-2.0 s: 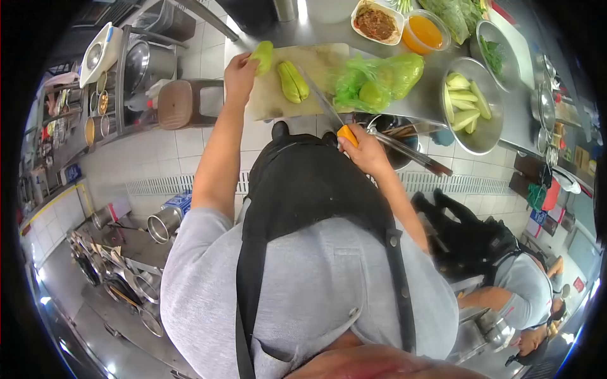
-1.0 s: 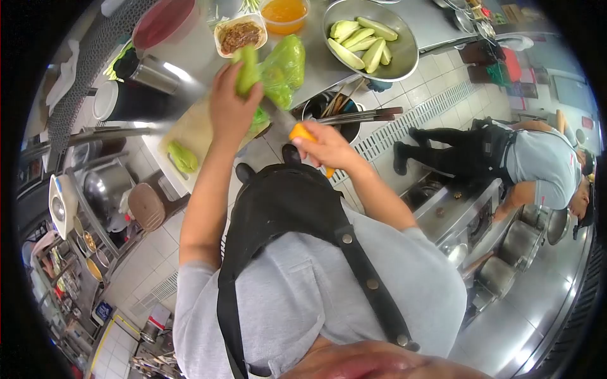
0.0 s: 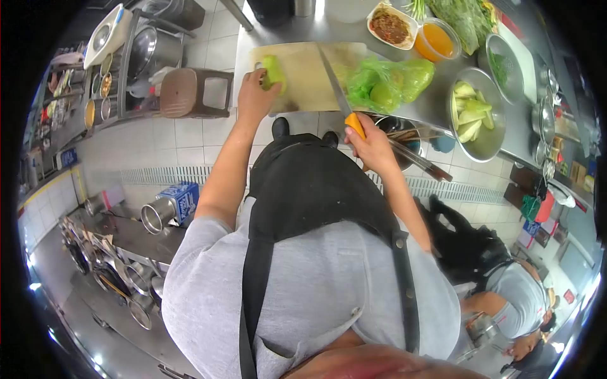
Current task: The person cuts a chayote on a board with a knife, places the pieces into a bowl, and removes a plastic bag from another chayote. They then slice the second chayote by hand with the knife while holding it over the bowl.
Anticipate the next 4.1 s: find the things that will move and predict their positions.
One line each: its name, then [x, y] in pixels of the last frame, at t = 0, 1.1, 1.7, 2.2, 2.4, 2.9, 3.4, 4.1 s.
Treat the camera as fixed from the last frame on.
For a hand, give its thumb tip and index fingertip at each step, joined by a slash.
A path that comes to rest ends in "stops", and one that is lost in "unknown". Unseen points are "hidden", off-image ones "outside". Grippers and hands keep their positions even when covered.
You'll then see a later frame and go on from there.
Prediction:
orange-handled knife: [342, 99] [311, 97] [336, 103] [337, 105] [341, 109] [349, 107] [354, 104] [442, 144]
green chayote half: [272, 73] [295, 80] [296, 75] [300, 68] [302, 65] [304, 67] [303, 70] [310, 65]
left hand: [278, 83]/[262, 70] [320, 41]/[320, 29] [293, 75]/[274, 63] [310, 77]/[294, 59] [315, 74]/[297, 56] [318, 76]/[296, 57] [322, 78]/[295, 61] [334, 71]/[317, 59]
right hand: [347, 130]/[350, 119] [318, 115]/[326, 107] [337, 123]/[342, 129] [339, 120]/[343, 125] [341, 124]/[344, 127] [349, 123]/[353, 127] [358, 120]/[358, 122] [437, 161]/[433, 164]

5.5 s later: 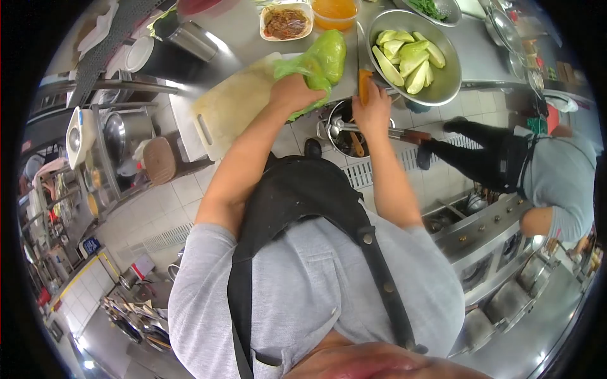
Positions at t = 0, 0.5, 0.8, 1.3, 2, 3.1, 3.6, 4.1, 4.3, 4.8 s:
orange-handled knife: [363, 68] [362, 65] [362, 65] [362, 65] [356, 66] [243, 122] [222, 130] [217, 126] stops
green chayote: hidden hidden [299, 77] [290, 81] [228, 117] [215, 122] [228, 113] [229, 112] [232, 112] [237, 115]
large pale green chayote: [329, 54] [329, 54] [328, 55] [328, 56] [310, 66] stops
green plastic bag: [311, 70] [309, 69] [312, 67] [308, 68] [289, 88] stops
left hand: [324, 96]/[305, 83] [320, 86]/[303, 67] [310, 81]/[296, 71] [288, 74]/[283, 71] [233, 134]/[216, 124] [209, 136]/[205, 126] [221, 126]/[213, 120] [222, 126]/[214, 120] [224, 126]/[216, 118] [223, 66]/[225, 54]
right hand: [357, 97]/[371, 77] [322, 89]/[325, 88] [300, 101]/[311, 102] [296, 102]/[303, 100] [354, 96]/[364, 80] [253, 145]/[261, 127] [235, 152]/[245, 139] [231, 147]/[241, 140] [230, 144]/[243, 136] [228, 143]/[241, 134]

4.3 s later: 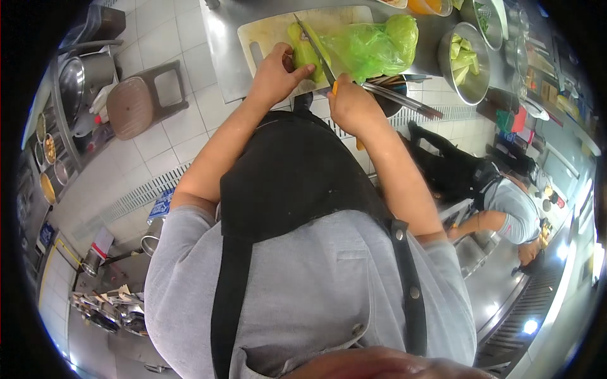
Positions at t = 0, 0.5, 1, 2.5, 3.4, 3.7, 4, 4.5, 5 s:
orange-handled knife: [323, 66] [325, 70] [321, 61] [319, 59] [324, 62] [325, 66] [320, 66] [338, 59] [356, 65]
green chayote: [307, 51] [312, 57] [312, 57] [310, 49] [322, 51] [322, 51] [322, 51] [305, 50] [309, 54]
left hand: [310, 68]/[290, 54] [344, 1]/outside [343, 13]/outside [316, 68]/[293, 44] outside [352, 39]/[356, 26] [349, 38]/[355, 15] [307, 71]/[278, 43] [299, 70]/[281, 56]
right hand: [329, 94]/[344, 89] [329, 93]/[343, 86] [321, 90]/[336, 85] [323, 82]/[336, 74] [326, 90]/[338, 84] [328, 94]/[339, 89] [319, 91]/[331, 86] [335, 75]/[346, 76] [354, 82]/[360, 75]

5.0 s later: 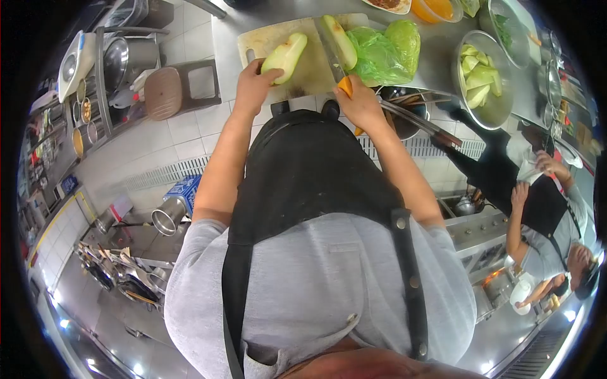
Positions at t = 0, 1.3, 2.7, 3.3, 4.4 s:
orange-handled knife: [337, 70] [305, 75] [343, 110] [461, 115] [367, 77]
green chayote: [284, 59] [292, 62] [302, 53] [500, 86] [486, 67]
pale green chayote half: [340, 42] [340, 42] [340, 42] [340, 42] [319, 44]
left hand: [281, 75]/[270, 62] [314, 4]/outside [319, 72]/[289, 43] [479, 93]/[486, 62] [315, 72]/[314, 39]
right hand: [337, 88]/[349, 82] [303, 96]/[317, 95] [343, 122]/[349, 129] [455, 121]/[450, 123] [365, 108]/[367, 105]

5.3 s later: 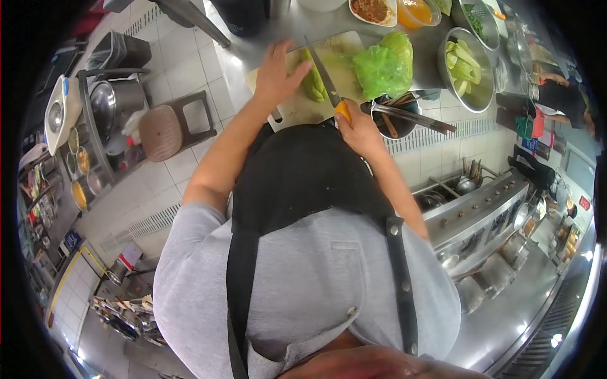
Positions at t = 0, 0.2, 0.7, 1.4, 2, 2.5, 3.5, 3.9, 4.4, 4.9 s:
orange-handled knife: [330, 88] [329, 91] [346, 97] [327, 100] [323, 99] [339, 98] [456, 107] [473, 118] [434, 78] [433, 80]
pale green chayote half: [314, 78] [314, 80] [317, 74] [310, 81] [310, 81] [310, 81] [452, 48] [464, 72] stops
large pale green chayote: [397, 55] [397, 55] [397, 55] [397, 55] [397, 55] [397, 55] [397, 55] [397, 55] [397, 55] [410, 66]
green plastic bag: [383, 68] [383, 68] [383, 68] [383, 68] [383, 68] [383, 68] [383, 68] [383, 68] [399, 72] [410, 86]
left hand: [310, 64]/[292, 41] [336, 40]/[329, 19] [321, 48]/[315, 36] [302, 32]/[295, 17] [334, 42]/[326, 25] [295, 64]/[275, 51] [467, 77]/[469, 49] [449, 73]/[448, 53] [397, 71]/[392, 62] [437, 66]/[426, 59]
right hand: [339, 115]/[344, 102] [335, 115]/[341, 106] [349, 123]/[358, 113] [336, 124]/[343, 110] [329, 119]/[339, 113] [346, 120]/[352, 123] [457, 118]/[453, 121] [471, 137]/[471, 129] [436, 103]/[441, 88] [433, 100]/[446, 88]

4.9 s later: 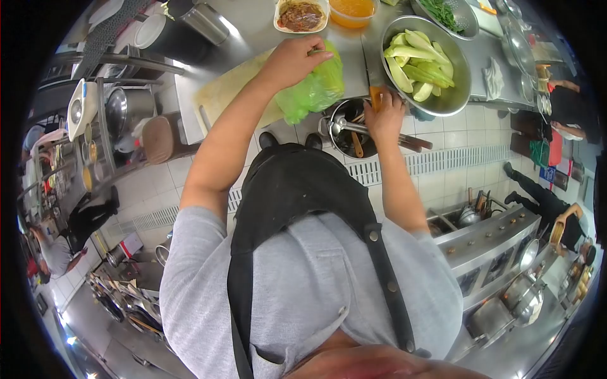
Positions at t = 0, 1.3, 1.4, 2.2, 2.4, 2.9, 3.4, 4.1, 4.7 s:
large pale green chayote: [327, 68] [330, 78] [330, 79] [255, 125] [260, 99] [149, 140] [125, 155] [95, 151] [88, 134]
green plastic bag: [309, 88] [322, 91] [321, 90] [242, 120] [232, 124] [143, 174] [127, 174] [92, 132] [100, 97]
left hand: [330, 55]/[319, 52] [286, 69]/[287, 64] [285, 68]/[287, 61] [218, 96]/[222, 90] [188, 121]/[186, 107] [116, 193]/[110, 177] [100, 163]/[104, 158] [78, 161]/[81, 142] [74, 131]/[81, 122]
right hand: [368, 104]/[383, 86] [334, 101]/[342, 76] [341, 106]/[349, 74] [242, 157]/[238, 108] [237, 116]/[233, 101] [122, 172]/[125, 142] [116, 174]/[113, 151] [90, 137]/[90, 135] [94, 95]/[94, 94]

